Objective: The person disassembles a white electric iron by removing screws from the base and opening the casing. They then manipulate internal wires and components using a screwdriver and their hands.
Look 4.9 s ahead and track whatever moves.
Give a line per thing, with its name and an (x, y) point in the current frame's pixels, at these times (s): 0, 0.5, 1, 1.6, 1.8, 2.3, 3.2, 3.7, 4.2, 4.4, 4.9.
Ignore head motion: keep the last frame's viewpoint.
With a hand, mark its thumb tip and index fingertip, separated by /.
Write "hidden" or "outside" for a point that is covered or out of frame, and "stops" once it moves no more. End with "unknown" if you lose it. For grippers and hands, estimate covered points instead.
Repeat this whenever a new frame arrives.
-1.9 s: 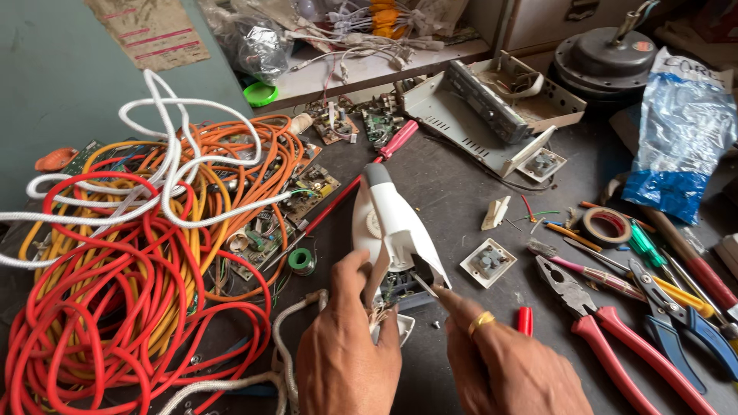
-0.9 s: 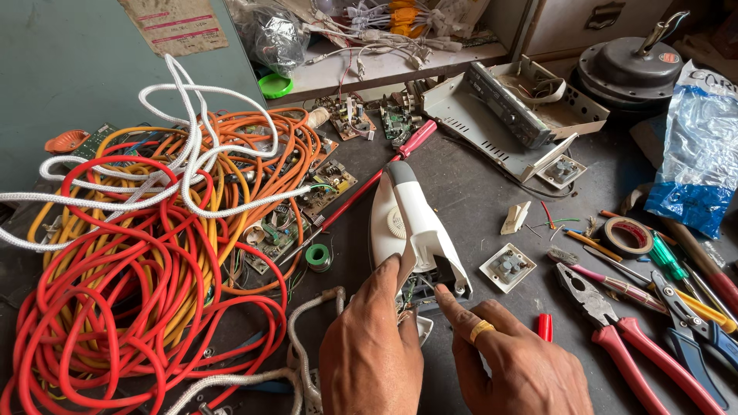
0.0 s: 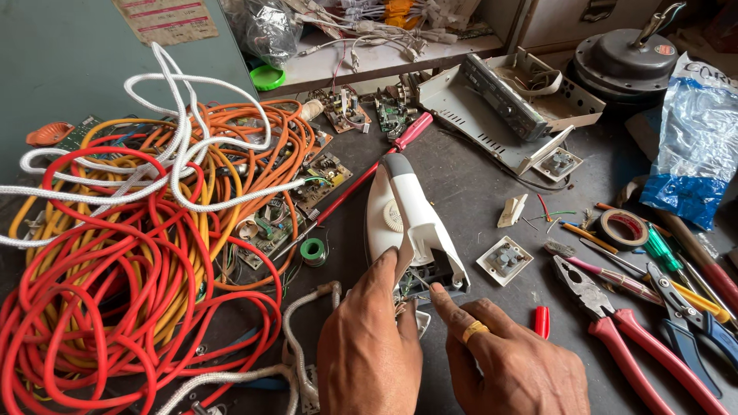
small red-handled screwdriver: hidden hidden (471, 347) (438, 336) (437, 338) (435, 341) (430, 341) (425, 331) (420, 314) (421, 315) (435, 341)
left hand: (409, 310)/(385, 252) (406, 305)/(387, 251) (408, 307)/(410, 262) (402, 307)/(398, 264) (401, 309)/(401, 266) (401, 302)/(403, 266) (408, 302)/(411, 268) (410, 304)/(400, 272) (406, 306)/(403, 266) (402, 306)/(405, 264) (395, 301)/(405, 259)
right hand: (458, 340)/(433, 287) (454, 346)/(434, 291) (449, 343)/(448, 327) (443, 314)/(423, 330) (444, 314)/(420, 332) (449, 319)/(418, 330) (445, 320)/(412, 328) (438, 317)/(429, 327) (422, 321)/(429, 313) (429, 317)/(413, 322) (442, 322)/(410, 310)

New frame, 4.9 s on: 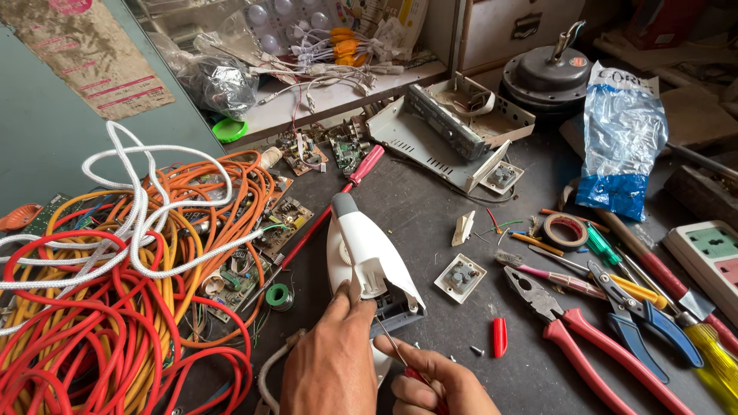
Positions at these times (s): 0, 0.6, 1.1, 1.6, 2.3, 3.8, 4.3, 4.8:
small red-handled screwdriver: (407, 368) (392, 348) (399, 347) (408, 368) (408, 372) (411, 366) (403, 376) (397, 364)
left hand: (358, 336)/(366, 294) (371, 340)/(368, 304) (362, 329)/(372, 297) (365, 329)/(367, 303) (367, 328)/(368, 308) stops
right hand: (411, 348)/(381, 341) (391, 345)/(381, 335) (402, 354)/(398, 348) (398, 366)/(404, 357) (397, 364)/(398, 362) (404, 359)/(404, 354) (393, 368)/(394, 355) (396, 368)/(399, 357)

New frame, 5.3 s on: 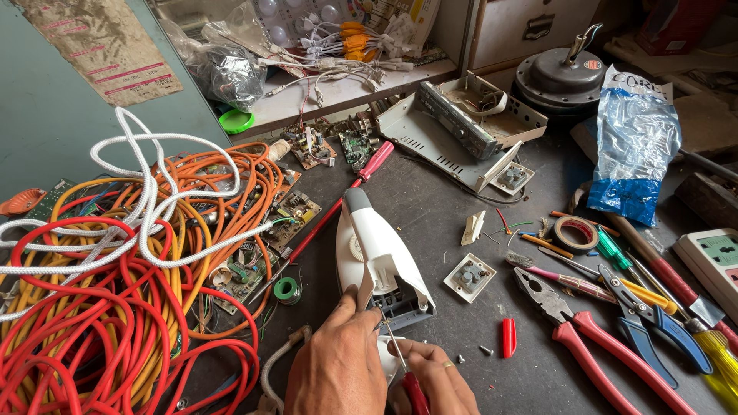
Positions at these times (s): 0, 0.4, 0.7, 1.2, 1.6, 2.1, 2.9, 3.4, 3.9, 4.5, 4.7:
small red-handled screwdriver: (406, 370) (407, 371) (406, 372) (407, 372) (401, 365) (393, 361) (394, 361) (396, 360) (398, 366) stops
right hand: (404, 358)/(400, 346) (412, 358)/(404, 348) (399, 363)/(403, 349) (397, 367)/(406, 352) (400, 361)/(403, 345) (400, 367)/(392, 341) (395, 369)/(397, 341) (399, 369)/(397, 347) (401, 369)/(403, 354) (396, 373)/(402, 357) (397, 374)/(402, 356)

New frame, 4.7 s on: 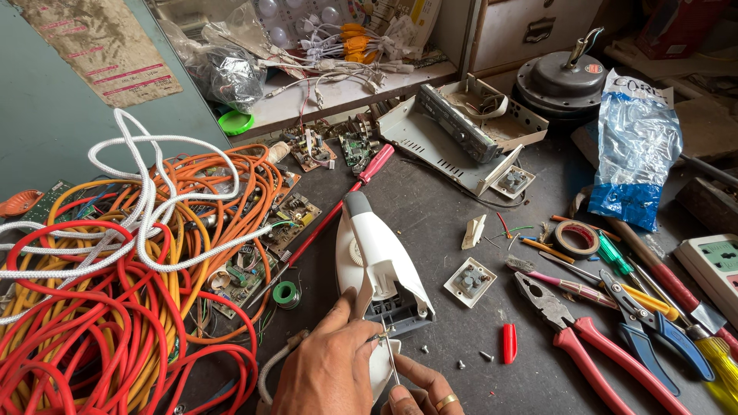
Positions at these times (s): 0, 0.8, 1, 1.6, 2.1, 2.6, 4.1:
small red-handled screwdriver: (397, 377) (486, 385) (504, 374) (456, 381) (461, 375) (462, 363) (465, 351)
white plastic iron cover plate: (382, 363) (382, 363) (382, 363) (382, 363) (368, 381) (368, 378) (361, 380)
left hand: (372, 345)/(376, 326) (379, 370)/(393, 356) (381, 373)/(395, 358) (387, 373)/(396, 357) (401, 377)/(401, 363) (401, 376)/(406, 353) (411, 369)/(410, 343)
right hand: (395, 379)/(400, 361) (483, 397)/(503, 366) (479, 395)/(481, 355) (414, 377)/(426, 371) (424, 366)/(434, 362) (421, 364)/(432, 355) (425, 364)/(429, 346)

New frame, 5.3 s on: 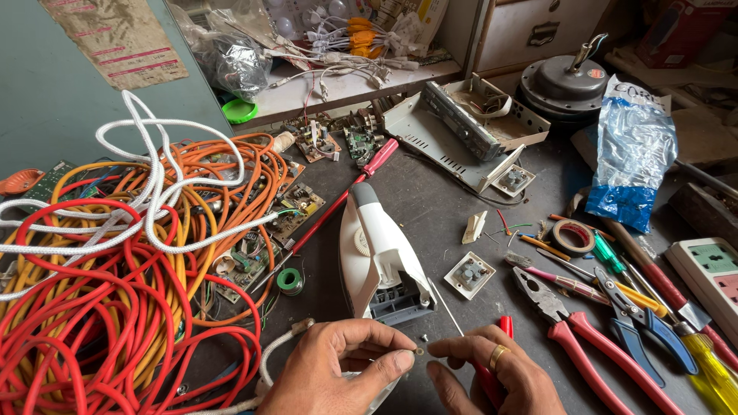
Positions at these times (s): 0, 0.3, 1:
left hand: (406, 361)/(409, 354) (402, 348)/(401, 342) (383, 338)/(385, 330)
right hand: (433, 371)/(439, 352) (456, 383)/(458, 368) outside/(464, 406)

